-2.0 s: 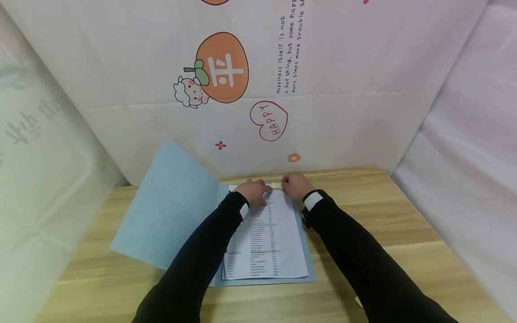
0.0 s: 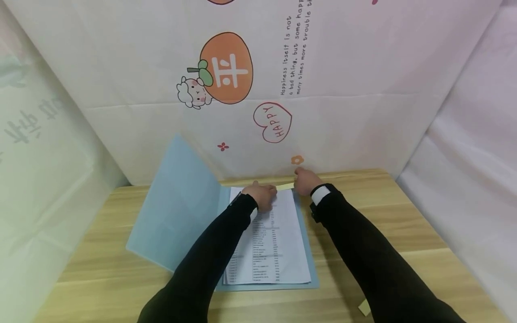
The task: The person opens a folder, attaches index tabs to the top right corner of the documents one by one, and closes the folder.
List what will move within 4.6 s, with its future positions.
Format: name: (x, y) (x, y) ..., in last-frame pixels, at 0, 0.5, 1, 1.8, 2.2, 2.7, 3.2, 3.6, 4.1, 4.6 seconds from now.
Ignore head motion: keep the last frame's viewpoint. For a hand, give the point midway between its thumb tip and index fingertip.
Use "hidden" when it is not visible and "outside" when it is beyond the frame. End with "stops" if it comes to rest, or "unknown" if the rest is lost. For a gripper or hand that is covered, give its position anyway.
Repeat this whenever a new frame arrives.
left hand: (278, 200) (279, 198) (280, 198) (277, 224) (277, 224) (275, 227) (268, 263) (270, 265) (280, 266) (282, 267)
right hand: (301, 178) (279, 185) (288, 193) (288, 198) (290, 207) (289, 231) (288, 230) (287, 249) (292, 267) (297, 258)

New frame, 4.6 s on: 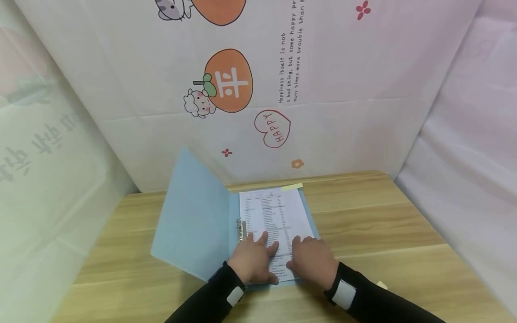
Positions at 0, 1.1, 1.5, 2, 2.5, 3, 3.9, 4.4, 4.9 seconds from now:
yellow index tab: (292, 187) (292, 187) (292, 187) (289, 179) (285, 175) (257, 167) (202, 166) stops
printed paper sheet: (275, 232) (275, 232) (276, 233) (274, 233) (273, 230) (263, 222) (228, 224) stops
left hand: (284, 263) (271, 295) (272, 306) (269, 310) (279, 299) (288, 285) (243, 276) (239, 291) (258, 295)
right hand: (298, 254) (300, 255) (300, 248) (311, 229) (299, 236) (288, 227) (298, 261) stops

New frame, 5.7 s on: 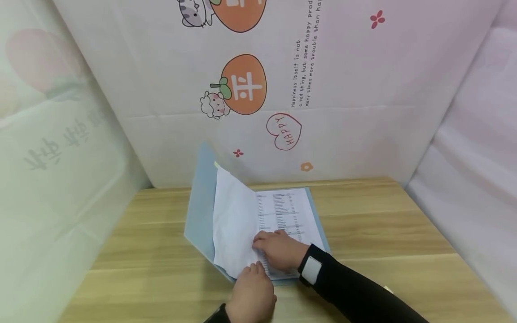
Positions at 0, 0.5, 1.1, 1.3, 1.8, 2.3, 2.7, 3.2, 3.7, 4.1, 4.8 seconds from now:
yellow index tab pad: (388, 289) (388, 289) (388, 289) (388, 289) (388, 289) (388, 289) (388, 289) (388, 289) (388, 289) (388, 289) (369, 295)
left hand: (272, 289) (268, 290) (267, 282) (266, 280) (267, 283) (265, 282) (262, 289) (262, 285) (264, 287) (270, 289) (268, 302)
right hand: (264, 249) (260, 227) (255, 211) (254, 206) (256, 211) (261, 237) (266, 262) (276, 266) (332, 257) (376, 277) (380, 293)

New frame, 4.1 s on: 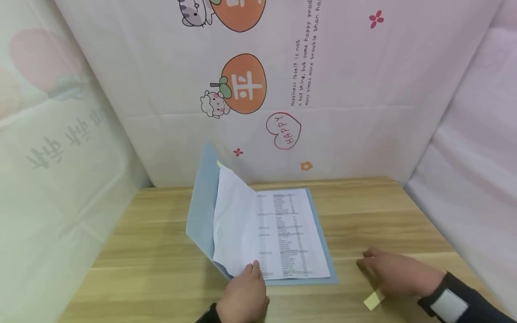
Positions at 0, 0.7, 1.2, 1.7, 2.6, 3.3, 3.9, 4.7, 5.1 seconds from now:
yellow index tab pad: (373, 300) (368, 290) (351, 257) (302, 247) (282, 258) (285, 268) (278, 265) (279, 255) (279, 254)
left hand: (270, 287) (267, 299) (280, 298) (290, 267) (291, 257) (288, 272) (285, 284) stops
right hand: (375, 274) (378, 290) (359, 263) (309, 251) (286, 261) (294, 274) (291, 287) stops

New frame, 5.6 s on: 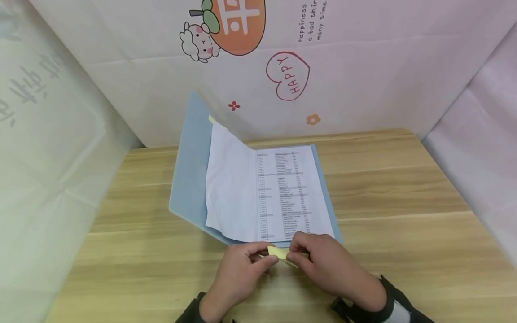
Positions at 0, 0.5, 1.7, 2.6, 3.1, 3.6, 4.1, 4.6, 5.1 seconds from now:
yellow index tab pad: (278, 254) (279, 260) (311, 288) (330, 275) (361, 260) hidden hidden hidden (380, 237)
yellow index tab: hidden (281, 253) (314, 236) (328, 230) (334, 223) (342, 217) (345, 217) (347, 214) (348, 199)
left hand: (285, 256) (282, 253) (308, 292) (323, 307) (366, 276) (373, 259) (374, 260) (372, 259) (337, 218)
right hand: (294, 258) (296, 257) (331, 243) (344, 237) (349, 230) (357, 224) (361, 225) (363, 223) (362, 205)

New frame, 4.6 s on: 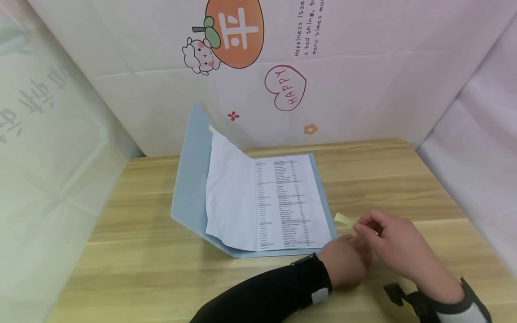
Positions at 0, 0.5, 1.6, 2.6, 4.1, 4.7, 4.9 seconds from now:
yellow index tab: (345, 220) (345, 205) (325, 212) (334, 212) (307, 157) stops
left hand: (370, 265) (335, 224) (313, 209) (300, 215) (299, 160) (298, 172) (298, 173)
right hand: (360, 228) (359, 210) (326, 217) (336, 216) (316, 161) stops

